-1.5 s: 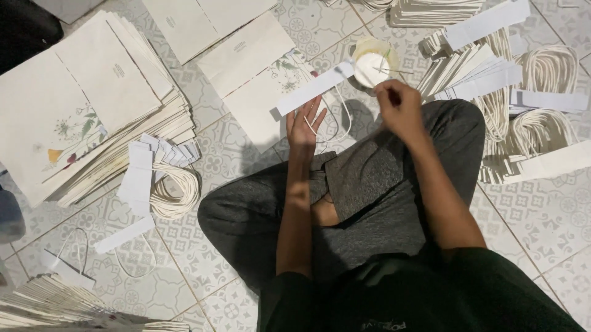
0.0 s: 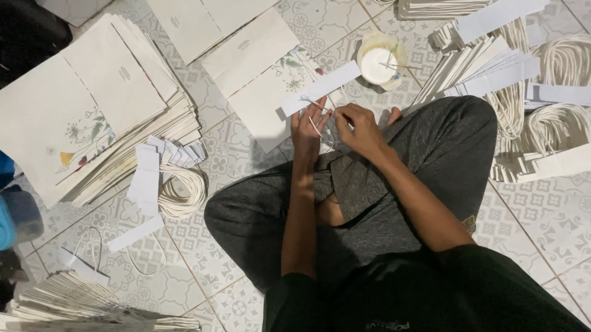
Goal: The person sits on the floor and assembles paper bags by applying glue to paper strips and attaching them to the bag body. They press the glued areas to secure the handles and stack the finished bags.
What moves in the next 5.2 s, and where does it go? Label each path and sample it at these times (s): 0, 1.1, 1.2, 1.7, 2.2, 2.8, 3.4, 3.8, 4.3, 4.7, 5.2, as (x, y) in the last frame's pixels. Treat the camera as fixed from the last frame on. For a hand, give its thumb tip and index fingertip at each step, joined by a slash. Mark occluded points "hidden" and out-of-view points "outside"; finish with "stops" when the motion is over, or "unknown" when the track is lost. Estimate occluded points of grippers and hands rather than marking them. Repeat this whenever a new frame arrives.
thin glue applicator stick: (322, 108) (354, 86) (344, 94) (355, 85) (355, 83) (336, 96) (320, 106) (325, 104) (327, 105) (328, 107) (337, 101)
left hand: (310, 112)/(308, 100) (306, 110)/(307, 102) (306, 110)/(306, 101) (303, 108)/(301, 98) (303, 109)/(302, 99) (302, 111)/(301, 103) (306, 107)/(308, 106) (307, 108)/(308, 102) (307, 110)/(310, 113) stops
right hand: (338, 111)/(335, 115) (366, 97)/(363, 98) (355, 102)/(352, 104) (366, 96)/(362, 99) (365, 94)/(363, 96) (348, 106)/(343, 107) (335, 114)/(331, 116) (338, 110)/(336, 114) (341, 111)/(337, 113) (341, 112)/(335, 115) (347, 107)/(344, 111)

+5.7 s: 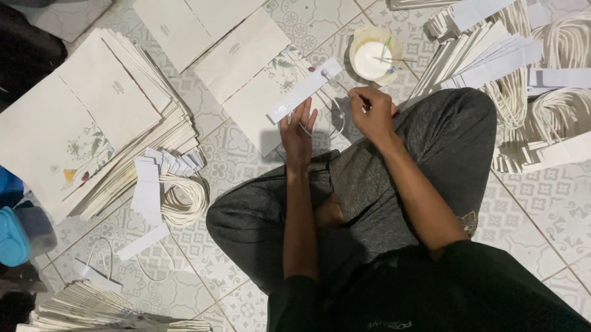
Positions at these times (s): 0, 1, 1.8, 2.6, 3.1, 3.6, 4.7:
floral paper bag: (257, 79) (262, 83) (241, 83) (276, 88) (259, 68) (259, 62) (250, 61)
white paper strip with cord handle: (306, 90) (310, 79) (319, 62) (370, 30) (353, 41) (323, 66) (286, 116)
thin glue applicator stick: (339, 84) (382, 74) stops
left hand: (293, 111)/(293, 107) (274, 124)/(265, 123) (245, 134)/(239, 132) (278, 152)/(273, 125) (285, 134)/(268, 116) (281, 124)/(273, 123) (256, 109)/(255, 110)
right hand: (357, 92)/(351, 92) (335, 98)/(329, 99) (328, 101)/(325, 101) (362, 72)/(360, 73) (353, 79)/(350, 80) (335, 100)/(333, 100) (307, 137)/(307, 141)

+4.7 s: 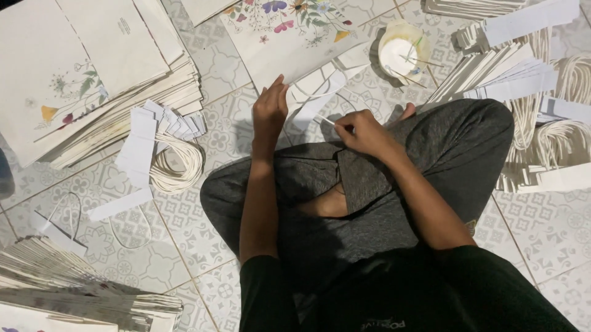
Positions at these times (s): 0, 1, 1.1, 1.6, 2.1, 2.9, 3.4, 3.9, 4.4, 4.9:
floral paper bag: (291, 32) (294, 37) (294, 38) (297, 45) (300, 47) (300, 51) (301, 52) (300, 52) (300, 51) (295, 42)
left hand: (287, 87)/(284, 87) (293, 93)/(292, 91) (294, 93)/(293, 91) (302, 102)/(295, 96) (301, 101)/(295, 96) (303, 105)/(297, 102) (314, 117)/(311, 106) (315, 120)/(317, 115) (308, 116)/(305, 102) (310, 115)/(304, 100)
right hand: (338, 126)/(335, 130) (352, 107)/(356, 103) (352, 107)/(354, 104) (352, 105)/(352, 105) (353, 104)/(352, 107) (352, 104)/(352, 108) (346, 111)/(349, 107) (347, 112)/(350, 107) (343, 104)/(345, 93) (309, 109)/(307, 91)

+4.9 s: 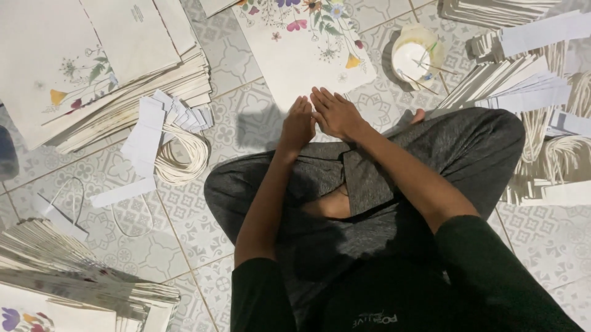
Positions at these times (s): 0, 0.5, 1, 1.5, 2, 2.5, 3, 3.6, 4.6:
floral paper bag: (305, 44) (305, 43) (309, 39) (306, 36) (308, 35) (301, 36) (299, 49) (277, 78) (301, 90)
white paper strip with cord handle: (331, 111) (328, 110) (330, 108) (332, 106) (334, 110) (337, 114) (333, 123) (379, 34) (371, 55)
left hand: (315, 118)/(310, 103) (313, 116)/(316, 97) (317, 114)/(313, 95) (312, 113)/(310, 91) (319, 109)/(319, 91) (315, 112)/(323, 94) (307, 120)/(313, 99) (222, 153)/(219, 134) (272, 137)/(262, 136)
right hand: (315, 113)/(313, 94) (335, 97)/(337, 81) (319, 112)/(312, 99) (339, 94)/(342, 77) (325, 100)/(324, 85) (352, 79)/(351, 71) (351, 63)/(356, 59) (351, 93)/(342, 101) (360, 98)/(366, 88)

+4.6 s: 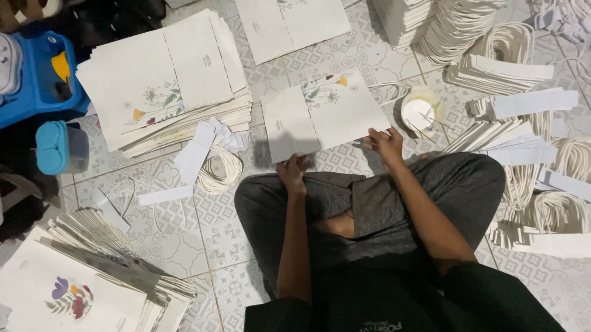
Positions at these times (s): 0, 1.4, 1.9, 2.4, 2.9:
floral paper bag: (323, 116) (298, 10) (297, 11) (294, 17) (284, 8)
white paper strip with cord handle: (381, 94) outside outside outside outside
left hand: (293, 153)/(285, 153) (274, 62)/(256, 64) (277, 68)/(254, 61) (277, 71)/(265, 70) (287, 100)/(279, 96)
right hand: (371, 130)/(378, 124) (347, 36)/(360, 21) (342, 47)/(356, 27) (342, 51)/(348, 37) (294, 73)/(296, 63)

